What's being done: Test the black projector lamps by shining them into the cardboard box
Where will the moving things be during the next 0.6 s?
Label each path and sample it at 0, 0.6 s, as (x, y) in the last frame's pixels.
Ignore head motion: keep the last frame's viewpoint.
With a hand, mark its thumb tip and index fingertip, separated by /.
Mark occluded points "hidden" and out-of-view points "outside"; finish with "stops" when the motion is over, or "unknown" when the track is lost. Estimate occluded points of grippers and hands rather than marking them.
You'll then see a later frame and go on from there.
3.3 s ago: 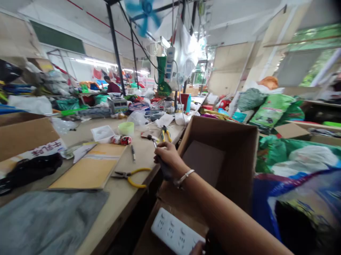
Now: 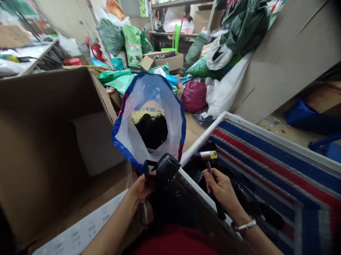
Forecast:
small mallet with yellow and black head: (211, 175) (200, 172)
black projector lamp: (166, 173) (155, 172)
right hand: (204, 172)/(204, 179) (182, 181)/(190, 175)

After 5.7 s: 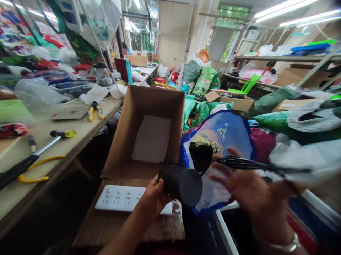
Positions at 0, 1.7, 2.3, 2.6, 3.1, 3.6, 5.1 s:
black projector lamp: (180, 183) (165, 173) (138, 165) (135, 165) (141, 172) (140, 173) (168, 191)
left hand: (165, 180)/(169, 172) (157, 185)/(146, 183) (126, 186)/(118, 181) (126, 186)/(120, 180) (132, 180)/(131, 165) (129, 178)/(129, 167) (158, 211)/(158, 186)

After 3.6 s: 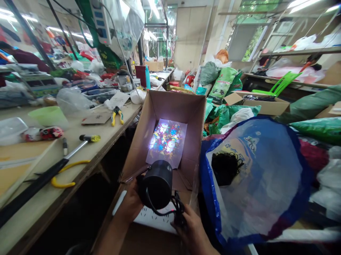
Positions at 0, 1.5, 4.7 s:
black projector lamp: (158, 183) (190, 212) hidden
left hand: (147, 190)/(147, 176) (179, 236)/(180, 205) unknown
right hand: (176, 222)/(172, 218) (203, 234)/(192, 207) (250, 197)/(250, 176)

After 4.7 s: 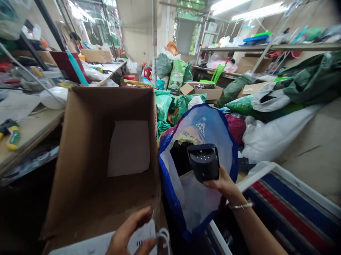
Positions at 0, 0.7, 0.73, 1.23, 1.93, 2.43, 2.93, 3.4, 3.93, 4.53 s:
black projector lamp: (204, 162) (170, 213) (168, 212) (158, 209) (94, 195) (21, 219) (58, 205) (75, 219) (86, 227) (95, 220)
right hand: (202, 184)/(201, 162) (166, 236)/(174, 198) (165, 233)/(174, 196) (196, 207)/(193, 195) (179, 225)/(178, 224) (148, 232)/(152, 232) (132, 241)/(141, 235) (131, 252)/(132, 246) (134, 249)/(136, 247) (133, 245)/(134, 245)

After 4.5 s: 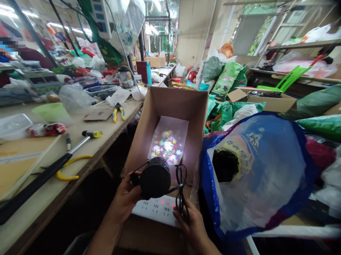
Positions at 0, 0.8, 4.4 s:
black projector lamp: (156, 178) (180, 203) hidden
left hand: (144, 185)/(140, 174) (160, 213)/(166, 194) (197, 211)/(194, 194)
right hand: (175, 210)/(174, 212) (204, 219)/(191, 197) (282, 149)/(273, 154)

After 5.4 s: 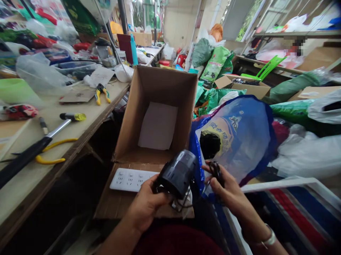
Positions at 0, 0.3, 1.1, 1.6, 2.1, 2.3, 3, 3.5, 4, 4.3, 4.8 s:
black projector lamp: (177, 174) (185, 191) (205, 228) (136, 170) (131, 156) (135, 158) (142, 157) (145, 155) (147, 158) (149, 160) (158, 164)
left hand: (175, 195)/(171, 178) (181, 211)/(179, 184) (185, 241)/(195, 205) (127, 183)/(124, 165) (117, 172)/(116, 168) (123, 171)/(121, 170) (131, 167)/(127, 172) (137, 167)/(133, 167) (136, 167)/(132, 162) (138, 169)/(135, 162) (151, 176)/(150, 162)
right hand: (211, 177)/(205, 162) (201, 180)/(188, 172) (196, 189)/(186, 195) (190, 233)/(185, 233) (182, 181)/(181, 186) (176, 177)/(175, 180) (175, 181)/(169, 182) (174, 190)/(167, 190) (170, 184)/(166, 184) (169, 184)/(165, 185) (176, 175)/(175, 180)

